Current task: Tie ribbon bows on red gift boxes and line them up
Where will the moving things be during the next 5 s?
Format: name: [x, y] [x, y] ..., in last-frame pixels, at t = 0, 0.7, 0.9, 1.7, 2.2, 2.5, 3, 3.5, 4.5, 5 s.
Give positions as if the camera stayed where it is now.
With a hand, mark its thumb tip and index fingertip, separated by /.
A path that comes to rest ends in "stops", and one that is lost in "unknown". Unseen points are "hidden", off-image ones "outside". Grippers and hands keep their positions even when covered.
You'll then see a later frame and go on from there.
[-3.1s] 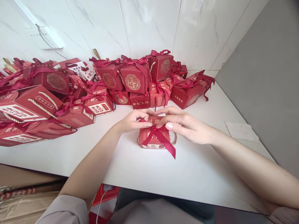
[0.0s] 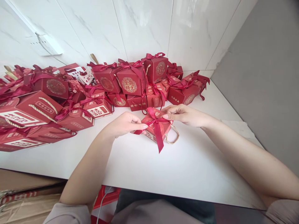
red gift box with ribbon bow: [157, 127] [157, 129] [159, 131] [158, 133] stops
left hand: [150, 126]/[145, 133] [145, 126]/[141, 133] [148, 145]/[144, 148] [157, 125]/[155, 120] [159, 134]/[151, 124] [160, 135]/[156, 129] [159, 137]/[156, 126] stops

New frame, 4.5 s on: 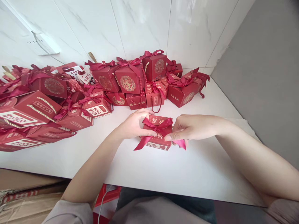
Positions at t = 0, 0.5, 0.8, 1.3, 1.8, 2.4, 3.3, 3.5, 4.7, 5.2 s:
left hand: [158, 136]/[155, 125] [157, 135]/[156, 125] [158, 136]/[158, 125] [158, 137]/[159, 124] [159, 137]/[158, 125] [159, 137]/[158, 126] [154, 121]/[146, 127] [153, 120]/[146, 128] [149, 122]/[143, 127] [151, 118]/[141, 125]
right hand: [169, 144]/[180, 149] [175, 143]/[188, 149] [180, 146]/[192, 149] [188, 133]/[191, 135] [171, 127]/[171, 127] [169, 131]/[177, 134] [170, 125]/[179, 128] [169, 125]/[179, 127] [169, 127]/[177, 130] [170, 126]/[180, 129]

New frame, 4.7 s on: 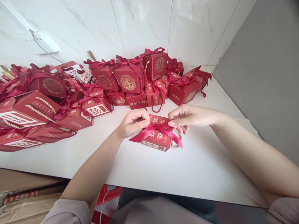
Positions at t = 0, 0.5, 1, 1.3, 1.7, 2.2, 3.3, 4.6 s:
left hand: [150, 122]/[144, 128] [151, 118]/[142, 125] [150, 122]/[142, 126] [153, 127]/[140, 126] [153, 132]/[140, 127] [153, 134]/[144, 127] [153, 121]/[142, 127] [152, 121]/[145, 128]
right hand: [171, 127]/[179, 130] [171, 126]/[182, 129] [173, 118]/[176, 118] [171, 137]/[180, 144] [168, 142]/[174, 148] [177, 139]/[184, 144] [176, 140]/[179, 146] [178, 138]/[184, 144]

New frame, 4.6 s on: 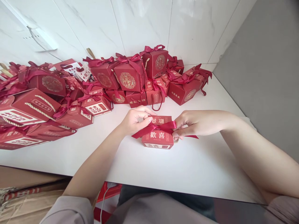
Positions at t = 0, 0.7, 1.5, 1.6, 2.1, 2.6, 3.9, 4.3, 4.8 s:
left hand: [152, 119]/[144, 127] [155, 133]/[144, 126] [157, 135]/[147, 123] [157, 135]/[148, 123] [156, 135]/[148, 123] [157, 136]/[148, 123] [156, 136]/[144, 130] [154, 139]/[146, 132] [154, 140]/[143, 132]
right hand: [177, 136]/[183, 142] [179, 139]/[187, 140] [159, 122]/[156, 124] [158, 123]/[154, 126] [157, 122]/[156, 126] [155, 124]/[153, 127] [170, 134]/[166, 126] [172, 132]/[174, 131] [173, 133]/[180, 132]

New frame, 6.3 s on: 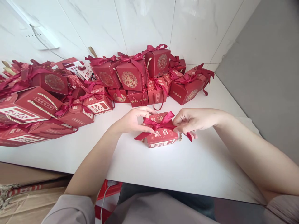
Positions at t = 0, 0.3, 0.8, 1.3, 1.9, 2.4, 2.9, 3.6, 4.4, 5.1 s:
left hand: [155, 133]/[146, 127] [154, 132]/[146, 126] [154, 132]/[145, 126] [154, 133]/[145, 126] [155, 132]/[146, 126] [156, 133]/[145, 126] [155, 133]/[146, 126] [156, 134]/[147, 126] [154, 136]/[146, 126] [153, 123]/[146, 127]
right hand: [176, 134]/[186, 136] [177, 129]/[185, 130] [169, 125]/[165, 129] [167, 125]/[165, 128] [168, 125]/[170, 129] [170, 126]/[175, 127] [170, 126]/[166, 127] [176, 133]/[173, 135] [171, 107]/[170, 111] [166, 120]/[171, 126]

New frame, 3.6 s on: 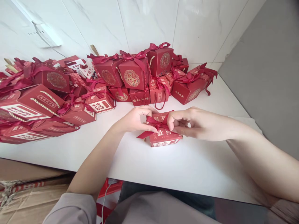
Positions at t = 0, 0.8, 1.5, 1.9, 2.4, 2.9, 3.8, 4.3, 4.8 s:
red gift box with ribbon bow: [163, 130] [164, 129] [163, 129] [162, 129] [161, 124] [160, 124] [166, 128] [162, 128] [159, 128]
left hand: [158, 133]/[150, 125] [157, 135]/[148, 125] [156, 121]/[149, 126] [153, 118]/[145, 125] [153, 112]/[143, 119] [152, 114]/[140, 119] [157, 123]/[148, 124] [154, 113]/[143, 121] [154, 112]/[143, 120]
right hand: [178, 132]/[176, 134] [174, 106]/[173, 110] [169, 119]/[173, 126] [170, 121]/[181, 124] [170, 113]/[174, 121] [169, 116]/[174, 123] [170, 104]/[171, 112] [162, 123]/[158, 125] [158, 133]/[153, 128]

